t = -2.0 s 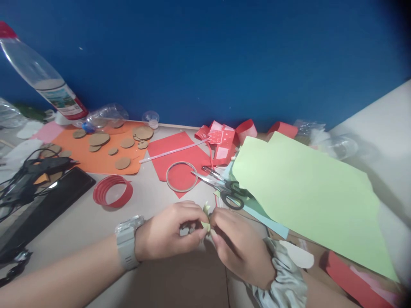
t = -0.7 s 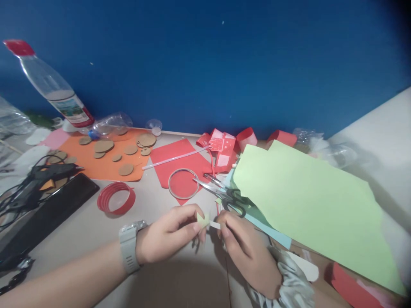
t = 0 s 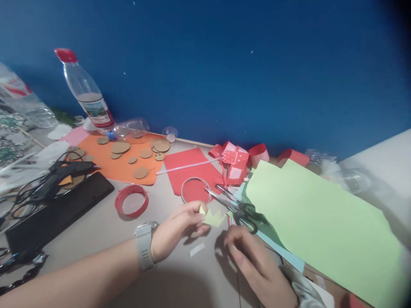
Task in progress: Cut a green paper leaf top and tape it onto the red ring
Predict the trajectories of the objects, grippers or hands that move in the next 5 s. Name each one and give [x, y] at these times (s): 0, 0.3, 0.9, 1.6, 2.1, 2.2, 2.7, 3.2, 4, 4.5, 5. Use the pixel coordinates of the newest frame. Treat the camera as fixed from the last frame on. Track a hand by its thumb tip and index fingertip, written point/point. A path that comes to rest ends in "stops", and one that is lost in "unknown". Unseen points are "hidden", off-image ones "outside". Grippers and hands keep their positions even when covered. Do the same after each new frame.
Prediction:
small green zigzag paper leaf: [213, 218] [222, 243] [230, 237] [227, 246] [224, 243] [224, 239] [229, 238] [236, 235] [226, 235] [232, 245] [235, 229]
left hand: [206, 213]/[201, 223] [225, 244]/[212, 252] [219, 222]/[214, 252] [228, 249]/[223, 266] [230, 255]/[229, 256] [227, 244]/[225, 246] [227, 245]/[221, 250] [231, 246]/[215, 243] [230, 238]/[216, 248] [233, 237]/[232, 260] [159, 220]/[149, 191]
right hand: [233, 242]/[230, 249] [231, 241]/[230, 248] [245, 243]/[246, 250] [249, 264]/[245, 243] [238, 239]/[236, 249] [235, 239]/[235, 248] [232, 240]/[230, 227] [241, 239]/[242, 229] [239, 240]/[233, 239] [249, 241]/[239, 241] [246, 235]/[238, 237]

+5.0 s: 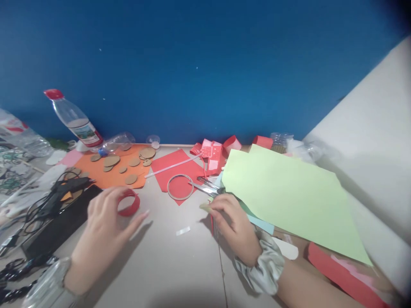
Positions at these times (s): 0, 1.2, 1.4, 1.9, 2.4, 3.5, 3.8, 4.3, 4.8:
small green zigzag paper leaf: [205, 207] [208, 204] [207, 207] [208, 207] [208, 211] [209, 213] [209, 214] [208, 217] [211, 212]
red paper ring: [128, 203] [207, 242] [200, 239] [201, 242] [201, 240] [202, 245] stops
left hand: [144, 211]/[133, 189] [209, 271]/[213, 222] [206, 263]/[210, 219] [204, 276]/[208, 223] [209, 275]/[206, 228] [209, 279]/[208, 234] [208, 281]/[210, 234] [203, 283]/[211, 229] [206, 280]/[211, 227]
right hand: [214, 210]/[208, 212] [215, 204]/[212, 208] [214, 207]/[211, 210] [213, 209]/[212, 214] [214, 209]/[213, 215] [212, 210]/[220, 222] [211, 211]/[219, 222] [209, 212]/[217, 223] [216, 209]/[222, 222]

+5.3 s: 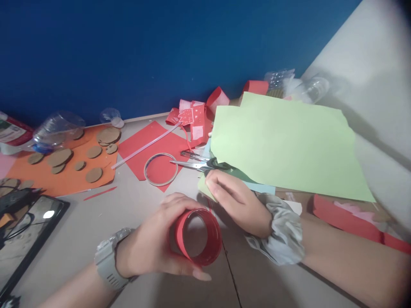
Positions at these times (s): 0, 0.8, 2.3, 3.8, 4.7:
small green zigzag paper leaf: [205, 187] [201, 196] [198, 198] stops
left hand: [203, 282]/[207, 214] [209, 283]/[205, 220] [208, 283]/[204, 225] [204, 280]/[196, 227] [205, 284]/[201, 223]
right hand: [209, 180]/[219, 197] [205, 191]/[216, 204] [202, 198]/[212, 211] [202, 203]/[203, 210] [203, 202]/[207, 212]

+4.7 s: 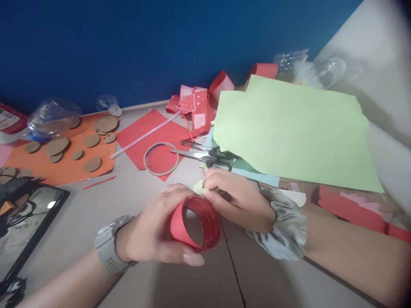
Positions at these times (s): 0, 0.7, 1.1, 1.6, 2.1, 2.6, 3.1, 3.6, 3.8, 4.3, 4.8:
small green zigzag paper leaf: [199, 187] [198, 187] [196, 192] [196, 198] [198, 195] [198, 195] [204, 187] [205, 173] [211, 189] [216, 188] [217, 191]
red paper ring: [195, 222] [194, 222] [193, 225] [193, 229] [198, 227] [200, 227] [198, 222] [195, 217] [196, 221] [192, 224] [189, 217]
left hand: [206, 270]/[202, 211] [204, 265]/[201, 211] [204, 268]/[200, 214] [204, 275]/[199, 218] [213, 272]/[200, 220] [214, 270]/[201, 219] [212, 269]/[205, 214] [202, 259]/[207, 198] [201, 269]/[207, 198] [183, 297]/[204, 200] [186, 266]/[207, 205]
right hand: [205, 190]/[209, 200] [204, 190]/[206, 201] [203, 197]/[206, 206] [202, 198]/[207, 207] [202, 194]/[214, 205] [201, 192]/[217, 203] [207, 185]/[221, 199] [207, 176]/[201, 182] [211, 177]/[198, 181] [205, 183]/[200, 185] [204, 186]/[199, 190]

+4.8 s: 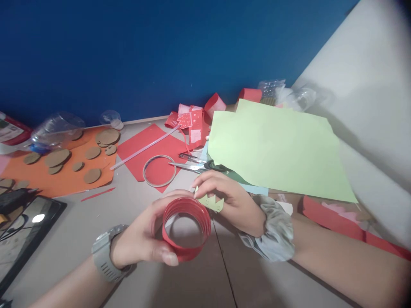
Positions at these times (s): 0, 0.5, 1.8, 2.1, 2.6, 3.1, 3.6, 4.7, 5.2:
small green zigzag paper leaf: [212, 203] [212, 205] [200, 180] [195, 192] [194, 196] [196, 197] [199, 192] [194, 200] [194, 201]
red paper ring: [186, 228] [187, 232] [189, 221] [192, 228] [190, 230] [192, 232] [194, 235] [195, 234] [196, 230]
left hand: [184, 273]/[202, 217] [179, 276]/[203, 213] [194, 255]/[197, 203] [195, 268]/[200, 212] [191, 275]/[199, 210] [197, 275]/[196, 200] [197, 279]/[195, 193] [198, 274]/[198, 195] [203, 266]/[193, 190]
right hand: [200, 198]/[196, 202] [208, 193]/[199, 200] [208, 178]/[211, 196] [203, 189]/[213, 205] [203, 197]/[209, 212] [203, 200]/[204, 204] [202, 188]/[207, 199] [199, 200]/[204, 208] [201, 202]/[196, 209]

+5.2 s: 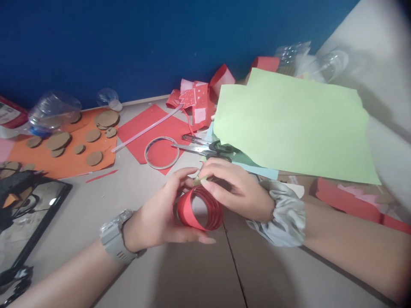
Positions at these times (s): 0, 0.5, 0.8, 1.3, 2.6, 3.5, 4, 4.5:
small green zigzag paper leaf: [198, 181] [195, 179] [193, 178] [193, 165] [181, 157] [175, 157] [178, 156] [192, 162]
red paper ring: [200, 210] [199, 208] [198, 203] [193, 194] [188, 181] [186, 178] [187, 178] [188, 182]
left hand: [207, 242]/[197, 170] [205, 239]/[196, 169] [206, 234]/[199, 167] [191, 212]/[191, 168] [192, 192]/[190, 163] [192, 192]/[184, 162] [193, 193]/[185, 159] [199, 203]/[180, 150]
right hand: [205, 181]/[200, 188] [204, 186]/[195, 188] [199, 189]/[190, 180] [208, 164]/[207, 170] [208, 166]/[189, 162] [194, 189]/[185, 158] [196, 189]/[189, 156] [197, 193]/[193, 162]

